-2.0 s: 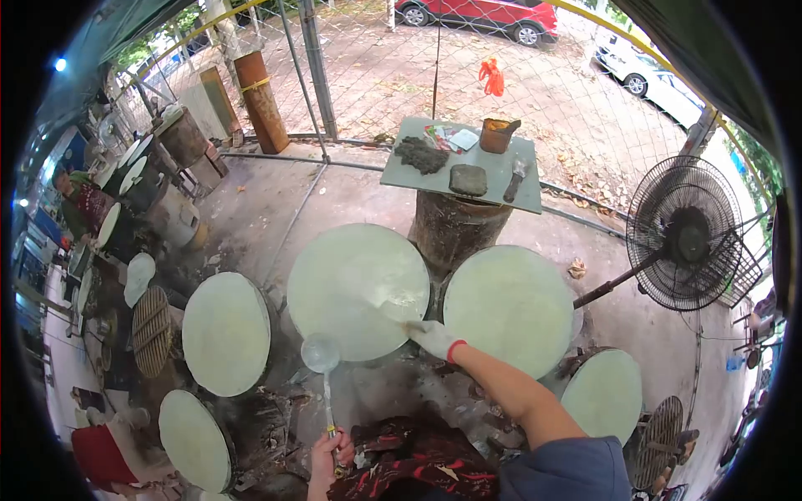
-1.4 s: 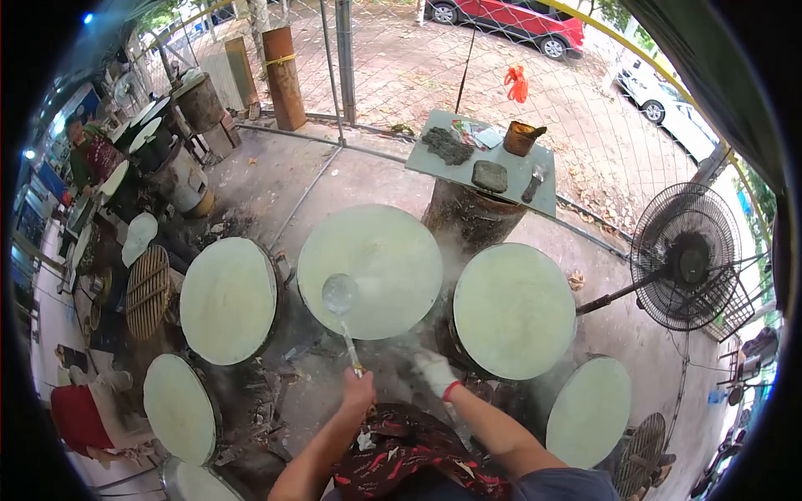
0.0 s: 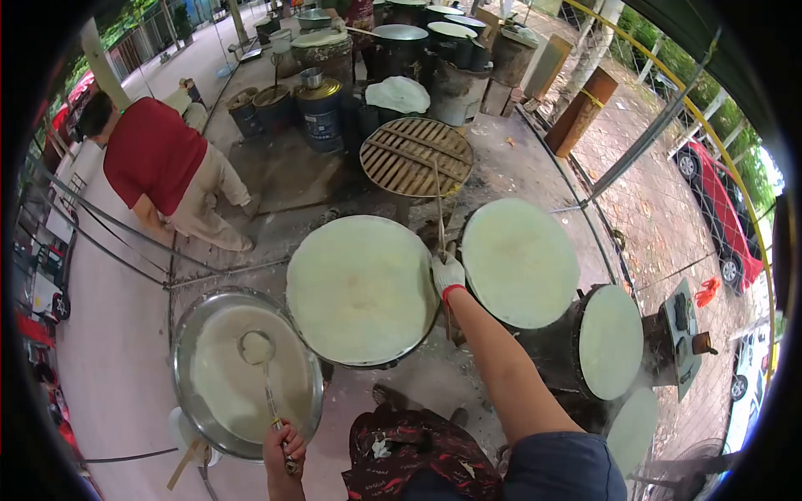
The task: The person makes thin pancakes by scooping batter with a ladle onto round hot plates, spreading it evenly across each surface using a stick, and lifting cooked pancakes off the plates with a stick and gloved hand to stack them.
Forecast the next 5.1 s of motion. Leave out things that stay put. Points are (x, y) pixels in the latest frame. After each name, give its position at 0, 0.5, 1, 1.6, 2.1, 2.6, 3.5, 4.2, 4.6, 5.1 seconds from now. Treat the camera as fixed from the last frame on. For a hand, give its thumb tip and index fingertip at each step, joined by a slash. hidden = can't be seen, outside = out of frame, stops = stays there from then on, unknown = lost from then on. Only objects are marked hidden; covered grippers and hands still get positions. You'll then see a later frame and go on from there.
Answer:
metal ladle: (268, 388) (254, 380) (363, 358) (365, 355) (288, 389) (281, 373) (261, 394) (234, 396) (215, 394) (82, 386)
flat wooden spreading stick: (442, 244) (422, 219) (582, 268) (582, 254) (564, 129) (428, 61) (356, 213) (278, 380) (259, 403) (141, 403)
thin round pancake: (362, 289) (358, 279) (517, 260) (516, 261) (505, 214) (451, 118) (423, 161) stops
left hand: (284, 426)/(285, 422) (270, 418)/(272, 412) (368, 387)/(369, 397) (370, 396)/(371, 396) (297, 415)/(301, 413) (298, 398)/(299, 409) (275, 422)/(281, 416) (253, 427)/(250, 427) (232, 415)/(233, 432) (119, 437)/(122, 442)
right hand: (434, 257)/(439, 255) (415, 257)/(419, 255) (573, 276)/(575, 279) (572, 266)/(572, 266) (561, 182)/(556, 175) (471, 83)/(469, 82) (384, 229)/(377, 211) (282, 375)/(289, 373) (257, 400)/(262, 408) (143, 408)/(146, 405)

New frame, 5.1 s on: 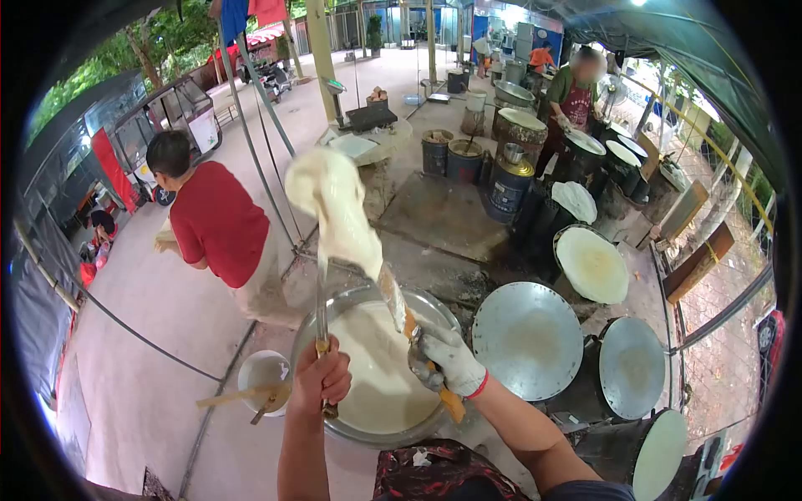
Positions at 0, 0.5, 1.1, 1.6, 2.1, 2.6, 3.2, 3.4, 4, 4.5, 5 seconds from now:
metal ladle: (322, 276) (481, 355) (662, 400) (685, 361) (656, 357) (651, 333) (634, 328) (632, 322) (637, 293) (609, 331) (610, 385)
flat wooden spreading stick: (411, 332) (517, 374) (655, 398) (657, 428) (657, 395) (659, 390) (656, 365) (648, 363) (662, 375) (660, 364) (647, 368)
left hand: (334, 349)/(335, 355) (478, 411)/(470, 419) (653, 415)/(648, 415) (669, 391)/(668, 387) (636, 370)/(637, 361) (631, 341)/(633, 336) (607, 333)/(615, 325) (604, 326)/(613, 318) (626, 330)/(625, 324) (610, 371)/(605, 366) (599, 423)/(598, 415)
right hand: (423, 337)/(406, 336) (532, 392)/(520, 383) (658, 415)/(654, 408) (654, 439)/(655, 433) (650, 407)/(649, 407) (658, 394)/(655, 394) (656, 380)/(651, 379) (645, 378)/(642, 377) (663, 377)/(658, 377) (661, 365)/(656, 367) (656, 378)/(649, 379)

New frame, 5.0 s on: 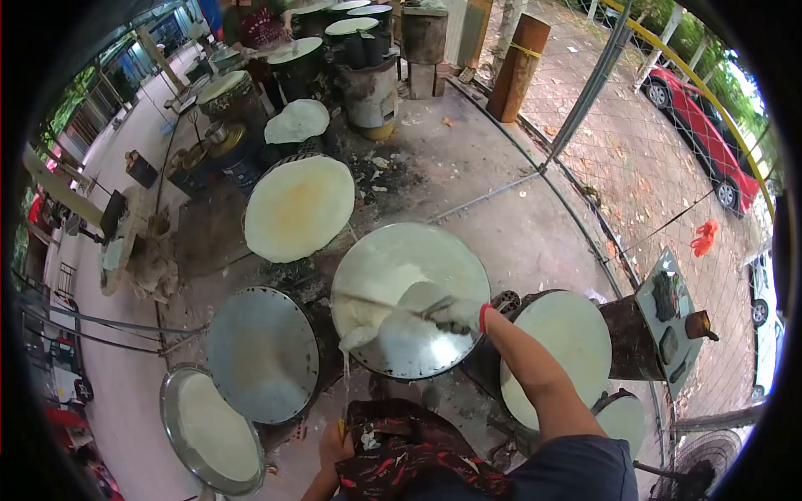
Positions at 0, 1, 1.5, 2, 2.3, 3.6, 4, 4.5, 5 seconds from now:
metal ladle: (347, 373) (297, 391) (212, 417) (224, 425) (259, 429) (315, 420) (317, 414) (353, 417) (393, 377)
flat wooden spreading stick: (407, 312) (411, 402) (337, 378) (383, 401) (400, 400) (472, 377) (459, 355) (466, 329) (425, 381)
left hand: (349, 434)/(342, 425) (300, 459)/(300, 449) (226, 464)/(228, 456) (236, 470)/(238, 461) (263, 472)/(272, 468) (309, 463)/(317, 458) (307, 463)/(319, 459) (347, 453)/(352, 452) (404, 412)/(398, 410)
right hand: (435, 317)/(427, 319) (409, 418)/(407, 405) (331, 388)/(340, 380) (378, 407)/(384, 402) (401, 420)/(405, 409) (463, 390)/(467, 381) (459, 369)/(461, 358) (472, 341)/(470, 334) (430, 403)/(427, 394)

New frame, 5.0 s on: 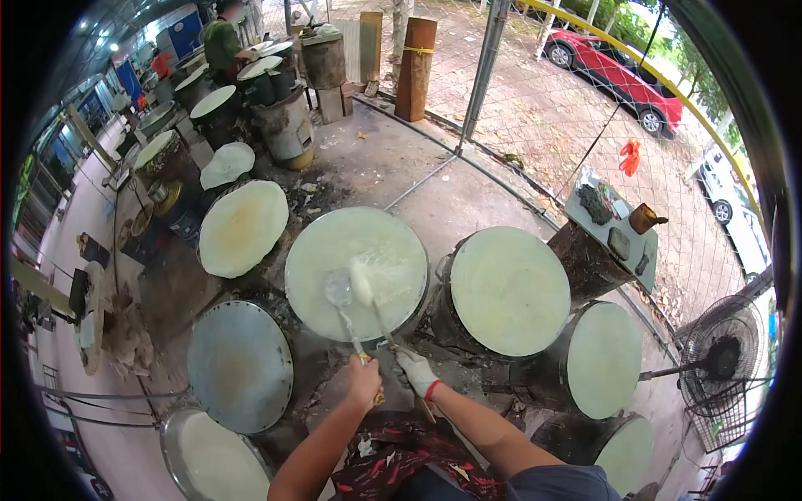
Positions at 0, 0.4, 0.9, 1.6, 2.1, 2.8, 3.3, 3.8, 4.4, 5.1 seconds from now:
metal ladle: (351, 328) (326, 335) (216, 372) (203, 353) (186, 362) (182, 401) (174, 425) (186, 473) (203, 486) (224, 498)
flat wooden spreading stick: (387, 336) (401, 312) (345, 341) (257, 359) (245, 367) (237, 365) (215, 381) (233, 348) (233, 380) (252, 352)
left hand: (372, 359)/(367, 360) (334, 384)/(339, 381) (261, 431)/(259, 423) (212, 394)/(206, 383) (196, 407)/(183, 384) (189, 447)/(180, 426) (202, 463)/(191, 453) (215, 491)/(211, 486) outside/(230, 497) outside
right hand: (399, 355)/(395, 349) (410, 326)/(409, 317) (360, 358)/(356, 346) (267, 379)/(272, 369) (250, 382)/(258, 374) (240, 372)/(246, 367) (226, 381)/(229, 377) (233, 353)/(237, 353) (241, 372)/(247, 375) (262, 359)/(264, 357)

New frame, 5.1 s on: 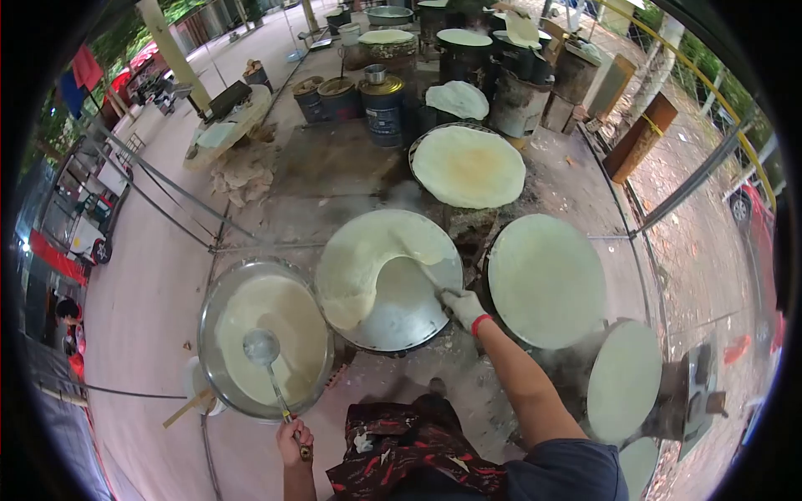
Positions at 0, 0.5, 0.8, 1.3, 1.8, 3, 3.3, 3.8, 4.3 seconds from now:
metal ladle: (276, 386) (234, 396) (217, 409) (234, 410) (293, 416) (298, 396) (307, 389) (335, 390) (356, 402)
flat wooden spreading stick: (435, 282) (336, 376) (324, 378) (368, 382) (433, 361) (446, 331) (446, 343) (463, 307) (437, 316)
left hand: (293, 422)/(293, 414) (237, 429)/(242, 424) (222, 439)/(227, 433) (235, 442)/(241, 437) (300, 452)/(305, 445) (304, 435)/(309, 428) (308, 428)/(312, 420) (336, 432)/(340, 422) (355, 439)/(359, 438)
right hand: (443, 295)/(440, 293) (333, 377)/(334, 367) (315, 388)/(324, 382) (364, 396)/(372, 388) (436, 380)/(438, 372) (445, 338)/(449, 327) (448, 367)/(450, 355) (462, 325)/(463, 317) (449, 326)/(447, 318)

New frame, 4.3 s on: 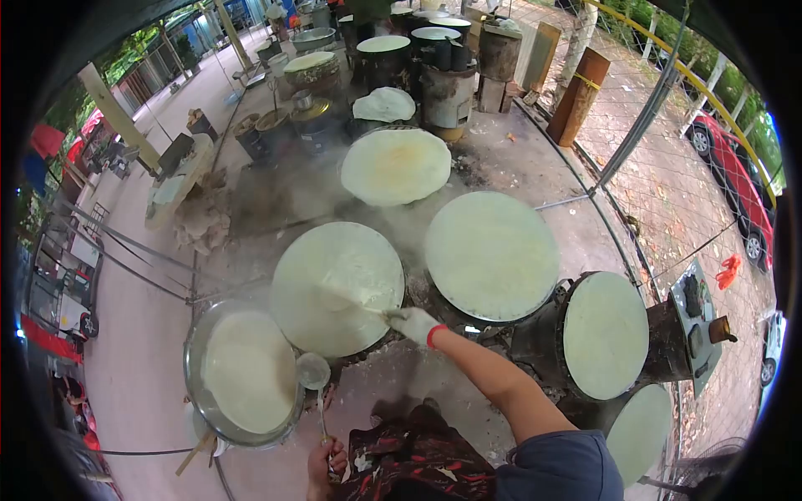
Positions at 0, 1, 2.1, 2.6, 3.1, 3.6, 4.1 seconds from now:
metal ladle: (321, 407) (278, 383) outside outside outside outside outside
flat wooden spreading stick: (380, 312) (350, 378) outside outside outside outside hidden
left hand: (328, 443)/(331, 442) (279, 412)/(281, 417) outside outside outside outside outside
right hand: (392, 318)/(392, 312) (359, 392)/(362, 379) outside outside outside outside unknown

